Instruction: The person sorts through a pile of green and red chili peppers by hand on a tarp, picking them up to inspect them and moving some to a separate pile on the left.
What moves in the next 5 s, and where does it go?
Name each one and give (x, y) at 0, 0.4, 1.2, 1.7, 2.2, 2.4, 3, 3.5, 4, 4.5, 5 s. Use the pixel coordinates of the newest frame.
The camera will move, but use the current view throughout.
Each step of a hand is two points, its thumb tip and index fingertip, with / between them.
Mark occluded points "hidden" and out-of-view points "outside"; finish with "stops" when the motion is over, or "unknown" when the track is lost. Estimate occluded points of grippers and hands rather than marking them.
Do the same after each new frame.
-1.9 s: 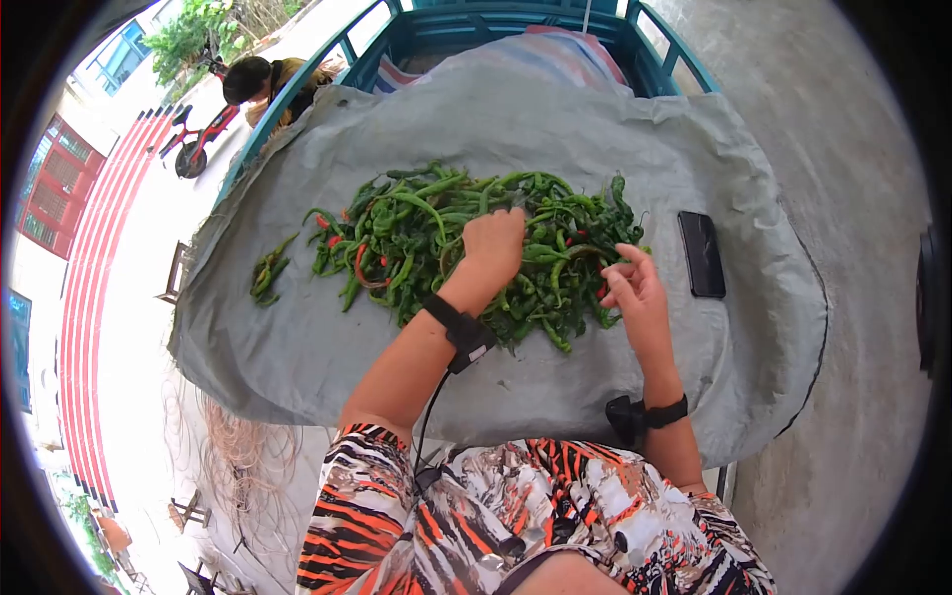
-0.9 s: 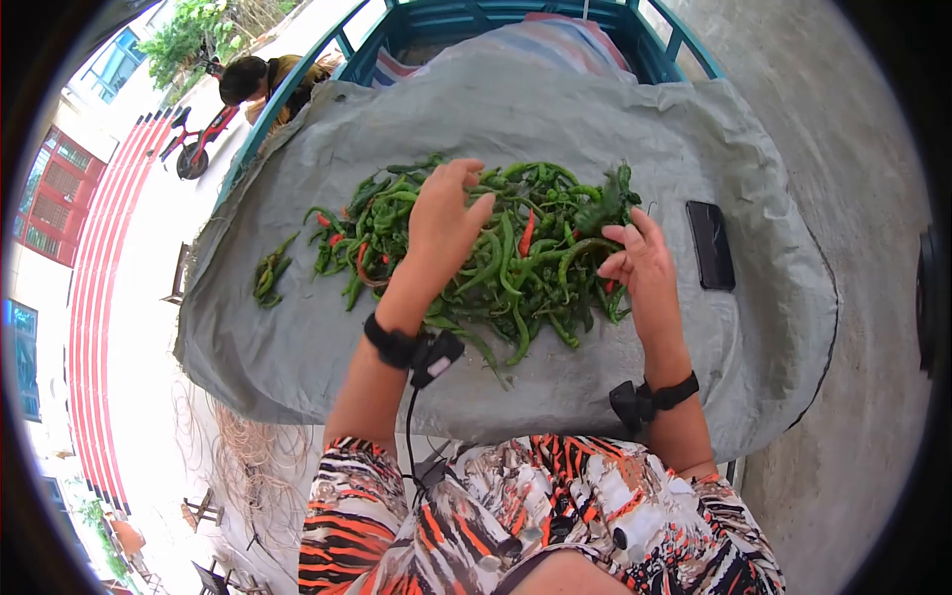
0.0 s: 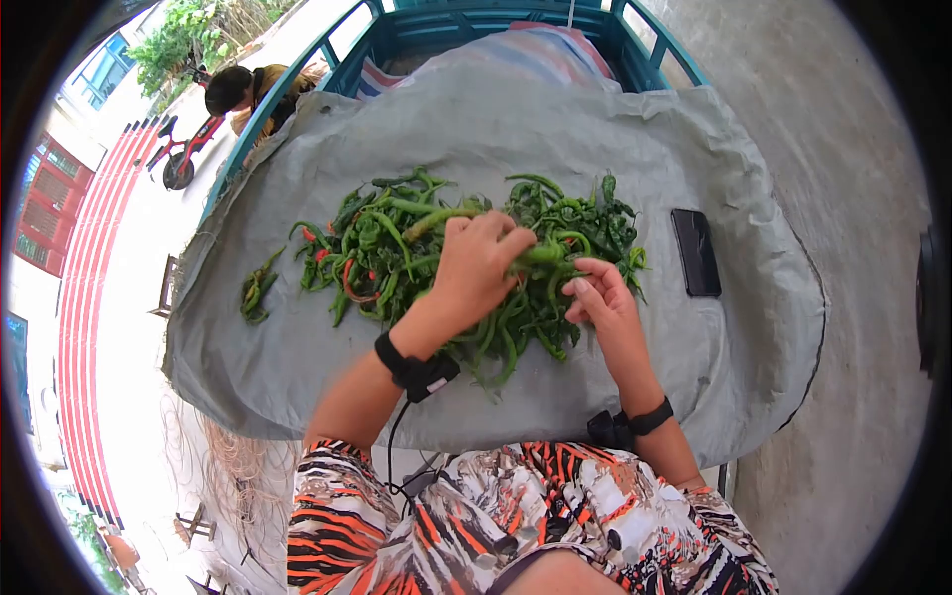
light green chili pepper: (541, 254) (528, 302) (576, 218) hidden hidden hidden hidden hidden hidden hidden hidden
long green chili pepper: hidden hidden hidden hidden hidden (502, 298) (555, 277) (589, 275) (560, 268) (528, 274) hidden
green chili pepper: hidden hidden hidden hidden hidden hidden hidden (438, 310) (455, 298) (490, 309) hidden
left hand: (508, 275)/(530, 236) (508, 317)/(507, 267) (505, 314)/(489, 267) (510, 316)/(480, 266) (489, 316)/(472, 279) (487, 314)/(479, 284) (489, 310)/(486, 291) (419, 302)/(417, 282) (412, 283)/(432, 273) (458, 298)/(465, 286) (460, 273)/(415, 235)
right hand: (579, 282)/(573, 269) (558, 296)/(555, 279) (606, 239)/(623, 217) (560, 287)/(564, 260) (544, 285)/(549, 253) (529, 302)/(522, 283) (587, 265)/(582, 249) (633, 248)/(631, 230) (603, 252)/(600, 231) (547, 311)/(550, 289) (521, 330)/(519, 312)

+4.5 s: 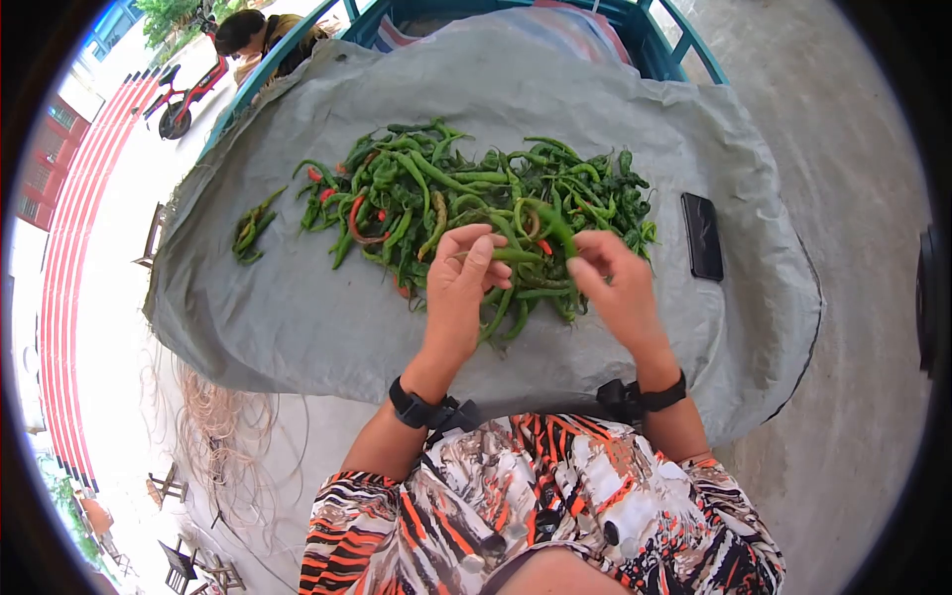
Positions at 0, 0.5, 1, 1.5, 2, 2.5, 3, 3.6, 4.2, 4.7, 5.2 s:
long green chili pepper: (498, 312) (498, 312) (483, 281) (462, 238) hidden hidden hidden hidden hidden hidden hidden
green and brown chili pepper: hidden hidden hidden hidden (626, 158) (612, 140) (523, 176) stops
wrinkled pale green chili pepper: hidden hidden hidden hidden hidden (500, 219) (487, 231) (577, 200) hidden hidden hidden
straight green chili pepper: hidden hidden hidden hidden hidden hidden hidden (533, 299) (532, 299) (596, 205) (574, 189)
left hand: (483, 239)/(488, 229) (487, 214)/(443, 170) (500, 335)/(485, 326) (452, 296)/(437, 293) (512, 245)/(513, 223) (489, 236)/(491, 210) (476, 249)/(473, 228) (453, 221)/(449, 199) (455, 312)/(472, 293) (485, 241)/(477, 204) (501, 297)/(501, 258)
right hand: (571, 264)/(575, 243) (538, 284)/(538, 264) (607, 197)/(622, 169) (564, 215)/(561, 205) (686, 171)/(685, 157) (661, 161)/(661, 148) (501, 254)/(496, 230) (627, 226)/(627, 205) (556, 314)/(551, 293) (635, 242)/(641, 220) (582, 287)/(590, 270)

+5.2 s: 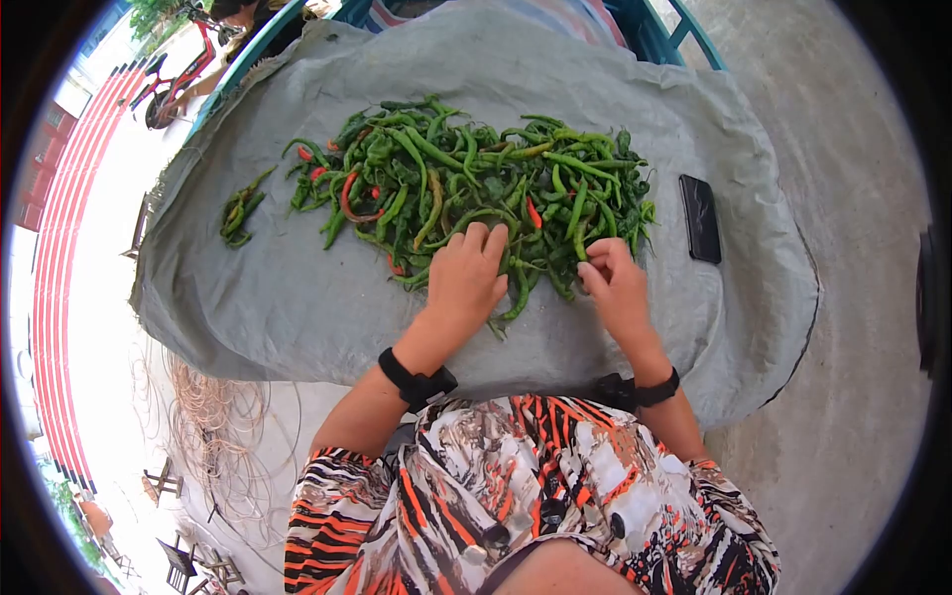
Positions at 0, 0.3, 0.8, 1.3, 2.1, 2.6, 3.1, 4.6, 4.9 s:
curved yellow-green chili pepper: (580, 242) (627, 194) hidden hidden hidden hidden hidden hidden hidden
bright green chili pepper: hidden hidden (534, 232) (576, 218) hidden hidden hidden hidden hidden
thick green chili pepper: hidden hidden hidden hidden hidden hidden hidden (483, 193) (500, 209)
left hand: (500, 276)/(501, 236) (501, 271)/(495, 250) (526, 254)/(515, 224) (474, 209)/(471, 200) (507, 218)/(509, 210) (503, 211)/(510, 210) (473, 145)/(498, 149) (468, 205)/(457, 189) (469, 234)/(469, 207)
right hand: (584, 267)/(592, 250) (660, 227)/(665, 204) (557, 239)/(559, 210) (644, 203)/(625, 205) (560, 216)/(547, 218) (580, 202)/(566, 196) (629, 215)/(623, 196) (618, 213)/(638, 179) (531, 238)/(527, 195)

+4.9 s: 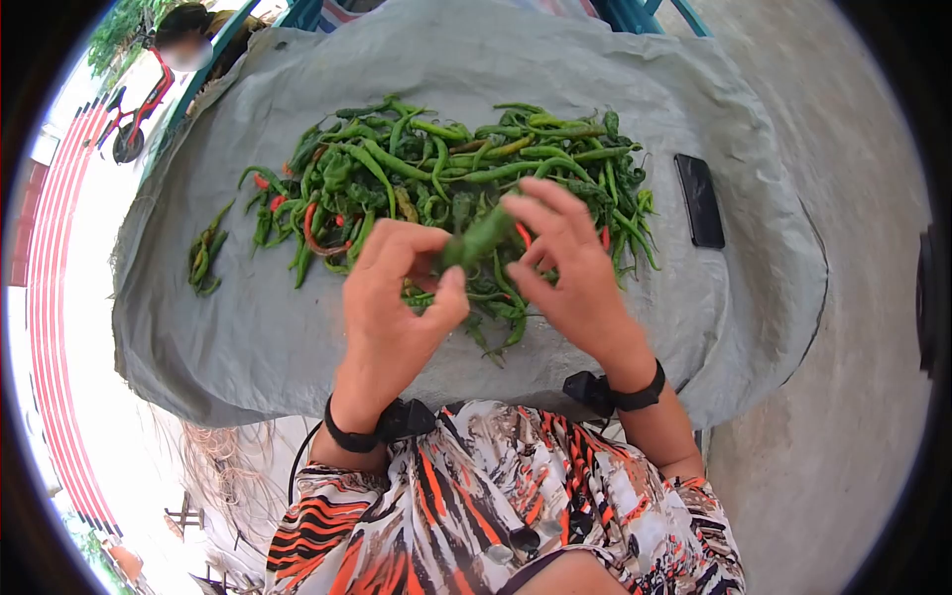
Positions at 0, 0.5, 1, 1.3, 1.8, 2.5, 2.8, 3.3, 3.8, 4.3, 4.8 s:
long red chili pepper: (524, 235) (524, 235) (524, 235) (524, 235) (524, 235) (486, 233) (490, 241) (489, 260) (482, 269) (482, 269) (537, 250)
thick green chili pepper: (480, 238) (579, 196) hidden hidden hidden hidden hidden hidden hidden hidden hidden
slender lime green chili pepper: hidden hidden (507, 208) (496, 225) (602, 180) (617, 175) stops
left hand: (448, 275)/(443, 245) (479, 253)/(476, 230) (495, 240)/(491, 210) (478, 261)/(480, 229) (500, 245)/(510, 199) (514, 295)/(500, 259) (517, 307)/(511, 264) (491, 272)/(485, 247) (497, 261)/(493, 235) (474, 241)/(467, 199) (485, 226)/(472, 169)
right hand: (521, 264)/(511, 217) (586, 216)/(596, 177) (602, 208)/(611, 176) (546, 269)/(549, 226) (614, 207)/(632, 159) (518, 290)/(520, 240) (518, 284)/(533, 240) (592, 246)/(613, 213) (539, 266)/(534, 240) (514, 303)/(511, 274) (556, 290)/(552, 270)

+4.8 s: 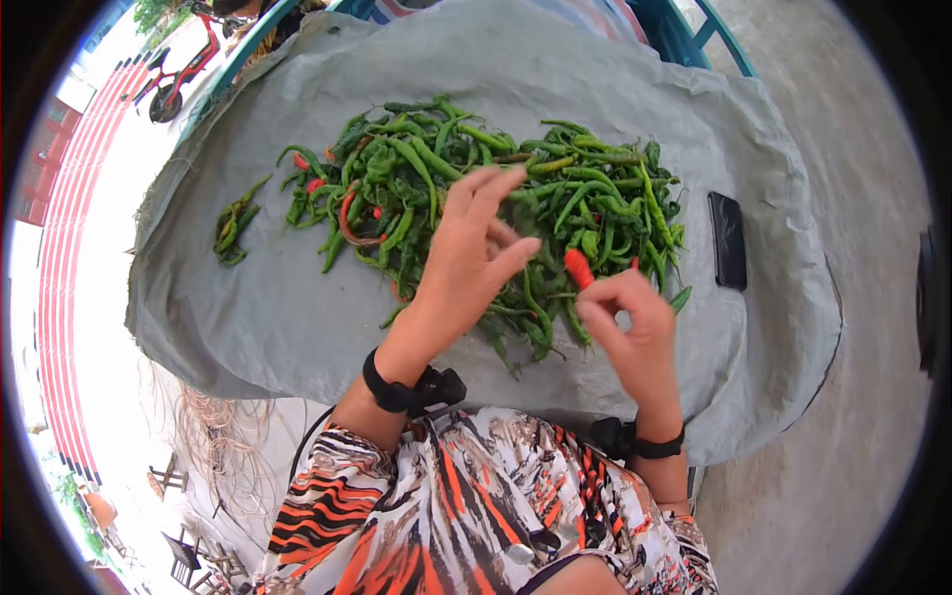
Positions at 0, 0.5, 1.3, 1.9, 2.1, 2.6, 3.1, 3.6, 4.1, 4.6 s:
long red chili pepper: (580, 272) (597, 236) stops
curved green chili pepper: hidden (575, 321) (552, 295) (616, 236) stops
curled green chili pepper: hidden hidden hidden hidden hidden hidden (499, 297) (522, 284) hidden hidden
left hand: (529, 240)/(524, 183) (525, 344)/(550, 327) (554, 306)/(560, 282) (499, 251)/(477, 182) (452, 245)/(424, 187) (476, 240)/(477, 202) (497, 312)/(514, 280) (516, 289)/(528, 278) (517, 295)/(521, 296) (478, 351)/(494, 338)
right hand: (587, 312)/(586, 292) (580, 348)/(590, 329) (551, 334)/(557, 293) (571, 329)/(560, 311) (591, 325)/(582, 307) (562, 312)/(569, 268) (545, 301)/(561, 242) (569, 288)/(579, 260) (630, 249)/(644, 219) (548, 377)/(527, 365)

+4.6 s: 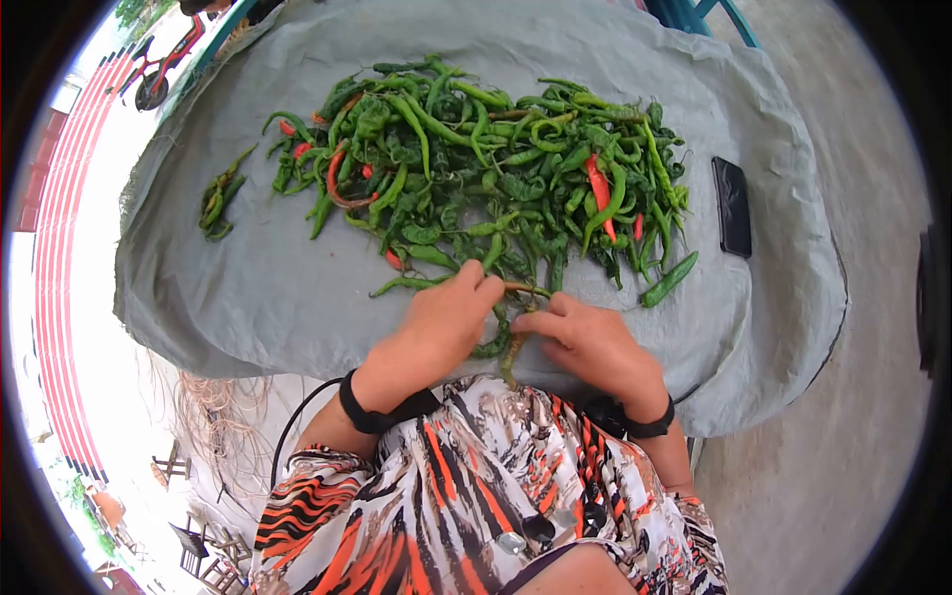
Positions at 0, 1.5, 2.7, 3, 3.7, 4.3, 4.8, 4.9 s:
dark green chili pepper: hidden hidden (473, 276) (448, 243) (533, 188) hidden hidden hidden
short wrinkled green chili pepper: (492, 344) (492, 344) (492, 344) (492, 344) (492, 344) (492, 344) (501, 314) (524, 293)
left hand: (476, 315)/(493, 301) (455, 290)/(457, 243) (435, 297)/(442, 273) (425, 273)/(424, 247) (506, 206)/(495, 184) (466, 319)/(464, 289) (467, 336)/(472, 303) (455, 317)/(460, 279)
right hand: (551, 342)/(529, 329) (592, 235)/(608, 201) (613, 210)/(618, 176) (562, 247)/(562, 219) (521, 280)/(513, 275) (620, 210)/(634, 163) (510, 336)/(495, 304) (532, 312)/(515, 281)

